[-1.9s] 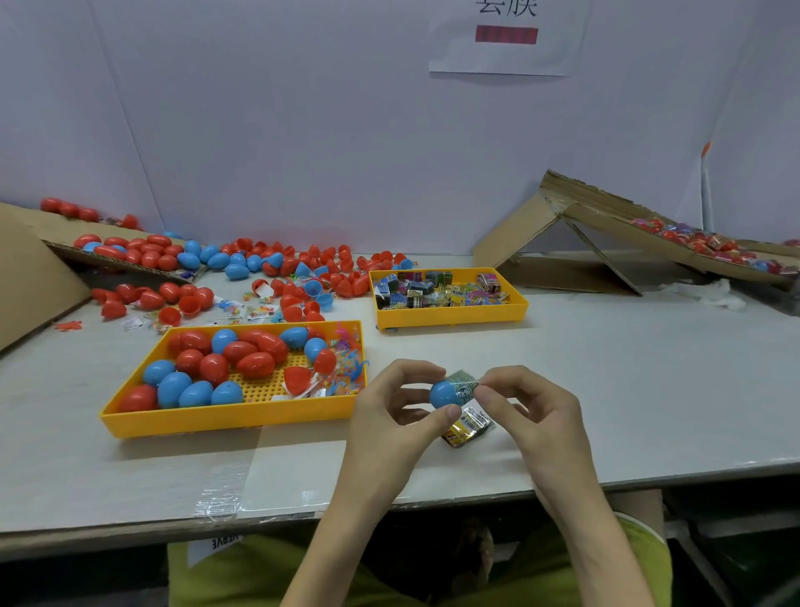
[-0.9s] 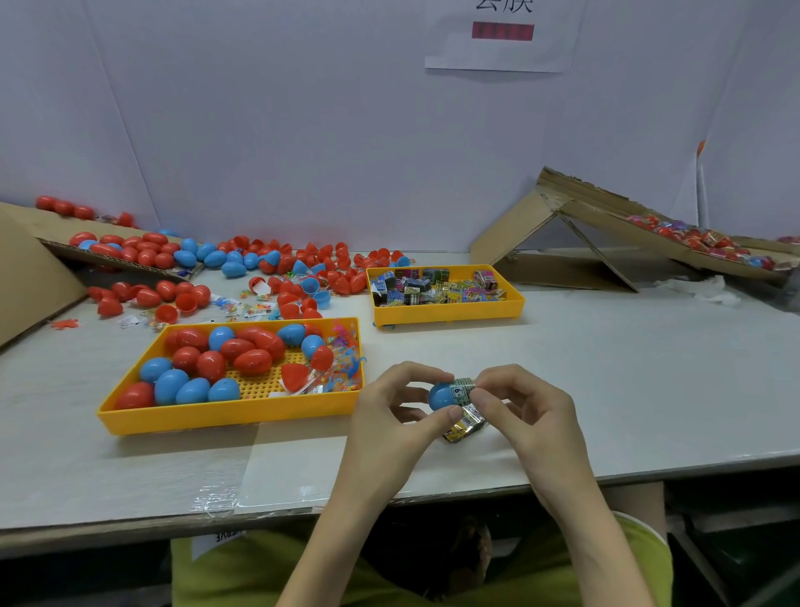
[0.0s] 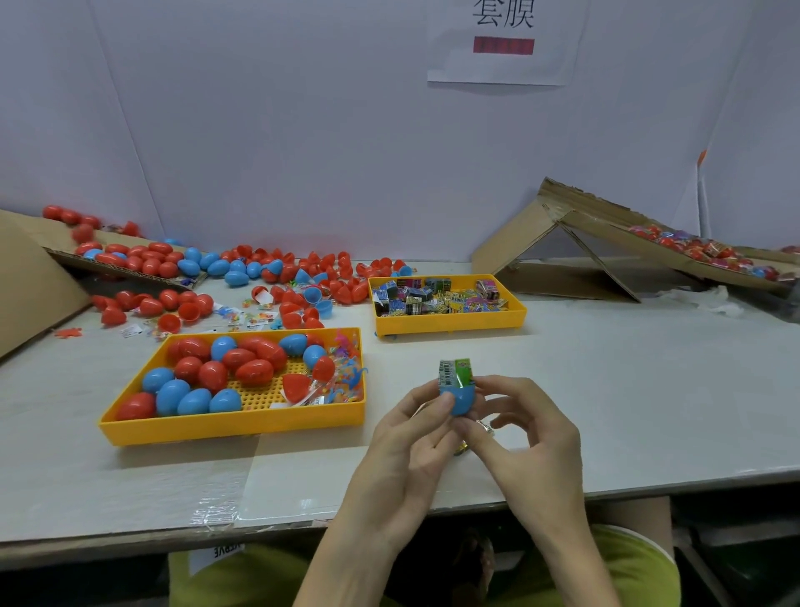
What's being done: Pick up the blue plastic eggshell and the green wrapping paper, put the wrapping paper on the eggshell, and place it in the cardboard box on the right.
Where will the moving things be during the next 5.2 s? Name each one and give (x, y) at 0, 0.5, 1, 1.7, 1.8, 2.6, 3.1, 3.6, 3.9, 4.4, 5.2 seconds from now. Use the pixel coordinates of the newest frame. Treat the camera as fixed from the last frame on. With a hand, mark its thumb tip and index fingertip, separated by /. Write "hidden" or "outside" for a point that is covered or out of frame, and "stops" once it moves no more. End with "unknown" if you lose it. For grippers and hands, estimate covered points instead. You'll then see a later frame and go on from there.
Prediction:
blue plastic egg: (458, 394) (459, 402) (467, 413) (466, 407) (469, 405) (471, 399) (471, 400) (474, 403) (471, 400) stops
green wrapper sleeve: (455, 373) (472, 391) (482, 401) (480, 400) (483, 400) (468, 382) (465, 385) (470, 388) (466, 386) (471, 391) (470, 396)
left hand: (452, 395)/(455, 374) (475, 415)/(461, 390) (491, 427)/(474, 396) (491, 414)/(473, 399) (475, 411)/(469, 396) (464, 400)/(460, 389) (456, 391)/(467, 391) (458, 394)/(475, 399) (454, 395)/(474, 393) (457, 396)/(479, 399) (461, 397)/(483, 394)
right hand: (455, 420)/(472, 373) (509, 398)/(504, 362) (489, 405)/(487, 407) (481, 410)/(486, 399) (482, 407)/(498, 381) (477, 418)/(486, 387) (477, 417)/(487, 377) (481, 419)/(490, 392) (480, 417)/(485, 384) stops

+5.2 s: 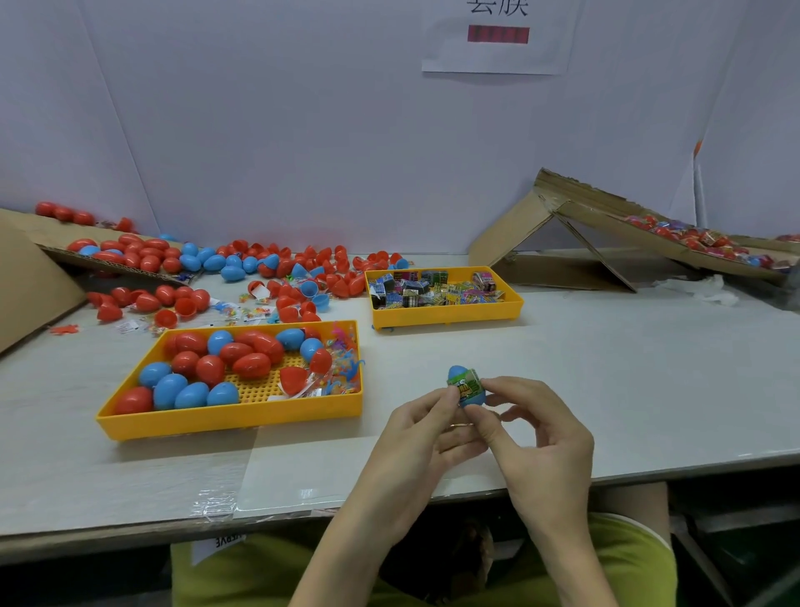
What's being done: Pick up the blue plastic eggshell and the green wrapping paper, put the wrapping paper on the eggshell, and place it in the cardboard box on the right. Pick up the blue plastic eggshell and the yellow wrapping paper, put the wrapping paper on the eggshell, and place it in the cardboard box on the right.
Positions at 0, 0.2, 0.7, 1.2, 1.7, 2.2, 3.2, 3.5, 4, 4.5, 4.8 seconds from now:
blue plastic egg: (465, 387) (456, 388) (462, 392) (460, 396) (461, 397) (462, 398) (503, 365) (475, 284) (632, 210) stops
green wrapper sleeve: (466, 386) (457, 388) (461, 389) (458, 388) (458, 388) (460, 389) (497, 376) (476, 282) (629, 211) stops
yellow wrapper sleeve: hidden hidden hidden hidden hidden hidden (457, 425) (453, 424) (453, 418) (437, 416) (450, 415)
stack of blue wrappers: hidden hidden hidden hidden hidden hidden (463, 430) (461, 430) (459, 424) stops
left hand: (457, 386)/(479, 384) (445, 389)/(460, 377) (442, 380)/(471, 380) (446, 386)/(464, 375) (444, 386)/(461, 379) (446, 384)/(458, 382) (453, 432)/(461, 404) (451, 432)/(460, 408) (442, 430)/(454, 397) (441, 426)/(449, 391) (445, 423)/(450, 391)
right hand: (471, 404)/(479, 379) (467, 407)/(469, 394) (467, 414)/(470, 376) (466, 417)/(469, 386) (467, 416)/(471, 383) (468, 417)/(472, 385) (502, 380)/(506, 353) (478, 278)/(463, 284) (488, 337)/(478, 330) (442, 404)/(448, 376) (452, 405)/(459, 367)

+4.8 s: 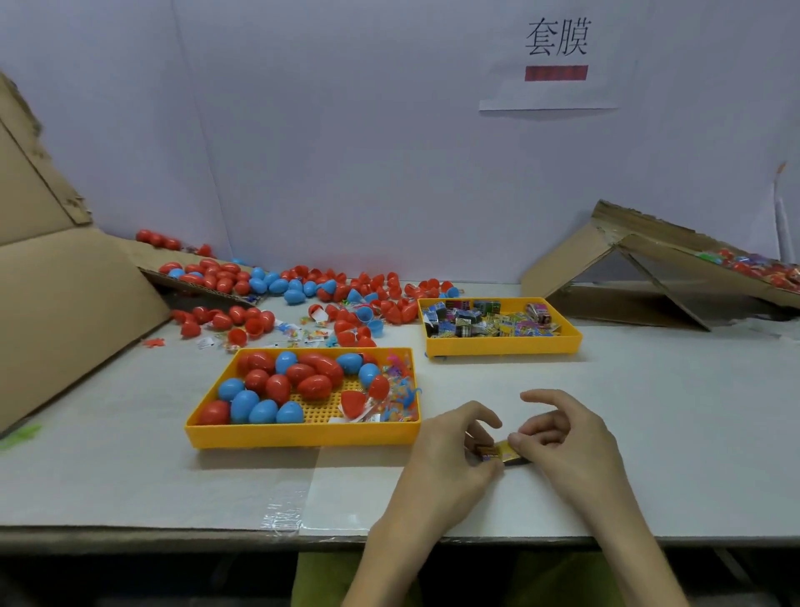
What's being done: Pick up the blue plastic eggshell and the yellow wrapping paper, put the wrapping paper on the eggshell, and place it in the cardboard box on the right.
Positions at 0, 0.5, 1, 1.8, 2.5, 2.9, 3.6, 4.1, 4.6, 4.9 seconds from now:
blue plastic egg: (290, 413) (290, 413) (290, 413) (290, 413) (290, 413) (290, 413) (290, 413) (290, 413) (290, 413) (302, 401)
yellow wrapper sleeve: (505, 451) (530, 435) (515, 462) (505, 429) (512, 438) (505, 444) (500, 432) (505, 425) (518, 379) (518, 379)
left hand: (501, 459)/(506, 426) (495, 458)/(501, 422) (510, 433)/(513, 432) (499, 423)/(495, 427) (502, 432)/(499, 432) (499, 435)/(498, 422) (490, 425)/(500, 418) (489, 417)/(494, 414) (304, 391)/(300, 373) (320, 399)/(311, 376)
right hand: (507, 441)/(515, 401) (536, 417)/(558, 387) (508, 447)/(513, 404) (511, 442)/(517, 435) (519, 455)/(518, 421) (518, 457)/(510, 424) (539, 444)/(516, 396) (546, 433)/(529, 384) (552, 430)/(546, 365) (552, 427)/(545, 369)

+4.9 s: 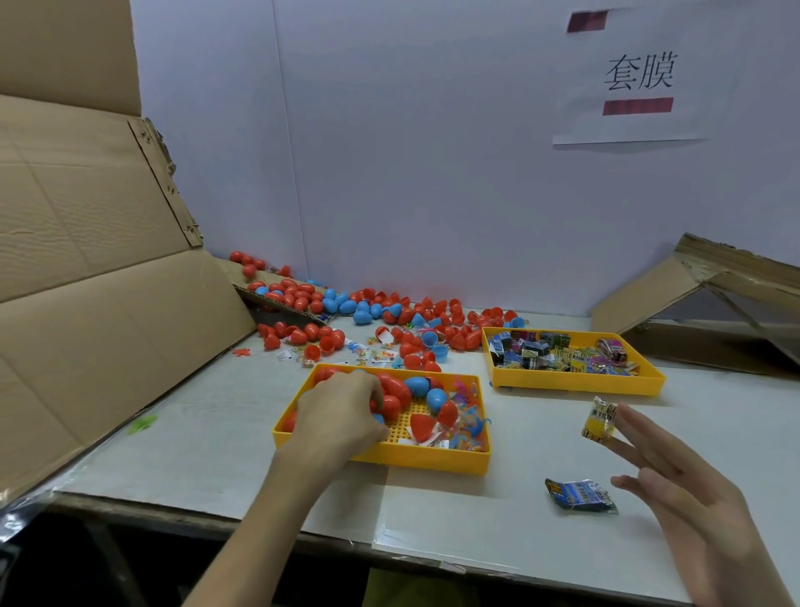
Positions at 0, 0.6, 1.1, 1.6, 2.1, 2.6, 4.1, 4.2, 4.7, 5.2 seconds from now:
blue plastic egg: (376, 419) (550, 412) (551, 431) (559, 433) (565, 439) (571, 449) (573, 452) (575, 453) (585, 457) (574, 440)
yellow wrapper sleeve: (600, 419) (601, 449) (576, 430) (590, 437) (592, 442) (591, 450) (590, 452) (591, 452) (591, 445) (577, 428)
left hand: (393, 419)/(385, 396) (544, 401)/(547, 396) (553, 438)/(547, 412) (558, 435)/(554, 410) (563, 441)/(565, 412) (576, 458)/(579, 422) (570, 456)/(582, 422) (572, 457)/(585, 424) (588, 466)/(588, 435) (572, 449)/(565, 421)
right hand: (640, 475)/(632, 412) (633, 471)/(625, 429) (597, 446)/(594, 405) (615, 452)/(619, 412) (631, 457)/(622, 409) (608, 458)/(613, 429) (600, 455)/(607, 434) (597, 456)/(606, 434) (607, 453)/(614, 426) (569, 466)/(589, 438)

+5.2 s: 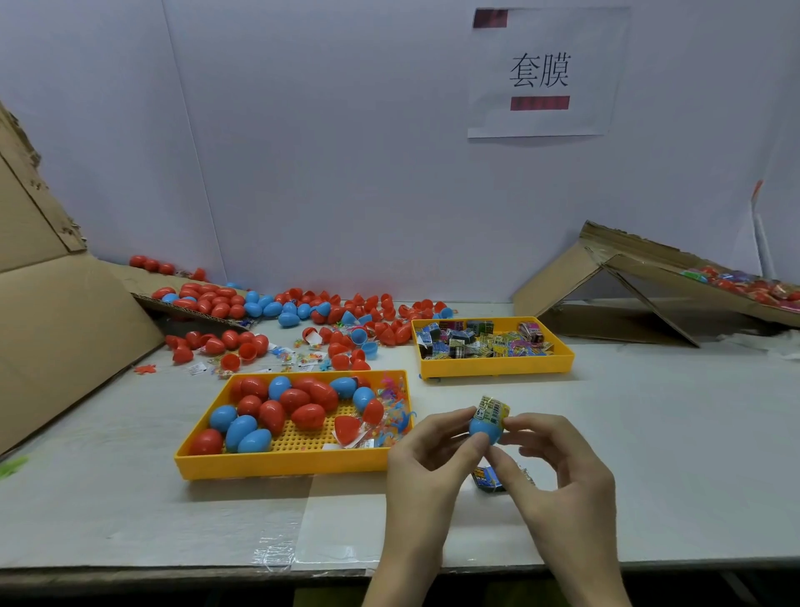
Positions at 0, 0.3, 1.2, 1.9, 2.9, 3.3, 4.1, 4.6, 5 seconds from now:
yellow wrapper sleeve: (491, 413) (492, 412) (492, 410) (488, 412) (486, 420) (479, 418) (487, 422) (475, 418) (486, 438)
left hand: (488, 434)/(481, 408) (488, 432)/(484, 414) (483, 423)/(495, 424) (474, 420)/(505, 425) (472, 420)/(499, 415) (487, 420)/(481, 403) (485, 428)/(492, 409) (466, 423)/(477, 404) (469, 422)/(498, 414)
right hand: (485, 452)/(502, 422) (488, 455)/(499, 419) (492, 454)/(506, 409) (494, 453)/(507, 412) (488, 461)/(499, 418) (485, 459)/(492, 414) (492, 467)/(502, 428) (492, 450)/(499, 405) (506, 447)/(502, 436)

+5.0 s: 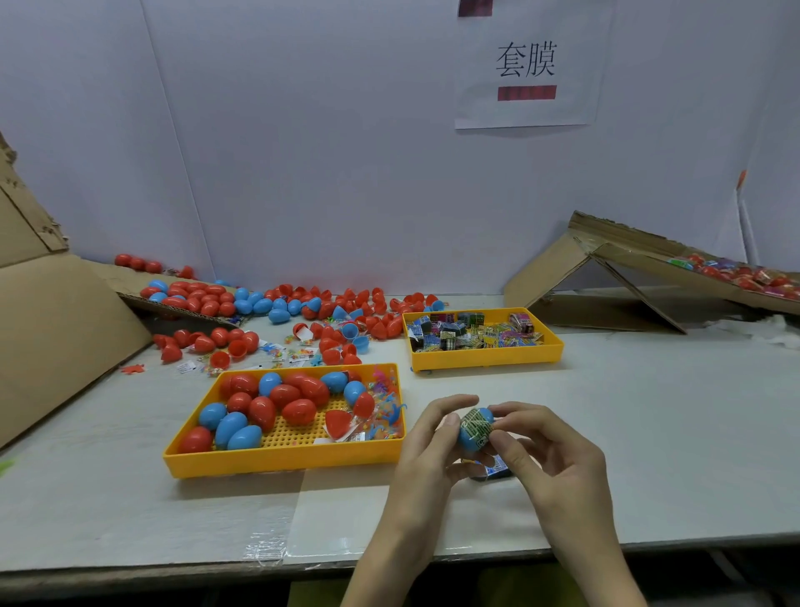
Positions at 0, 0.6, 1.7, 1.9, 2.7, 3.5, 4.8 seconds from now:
blue plastic egg: (475, 429) (474, 427) (476, 432) (480, 431) (489, 429) (492, 431) (673, 247)
yellow wrapper sleeve: (475, 428) (472, 427) (475, 430) (480, 430) (490, 428) (491, 429) (674, 247)
left hand: (458, 413)/(486, 403) (454, 407)/(484, 404) (456, 407)/(477, 422) (457, 405)/(479, 418) (478, 418)/(490, 411) (483, 426)/(495, 402) (497, 470)/(500, 420)
right hand: (495, 435)/(490, 425) (489, 439)/(486, 432) (484, 441)/(483, 408) (488, 442)/(485, 408) (497, 442)/(493, 406) (496, 443)/(497, 409) (528, 334)/(519, 341)

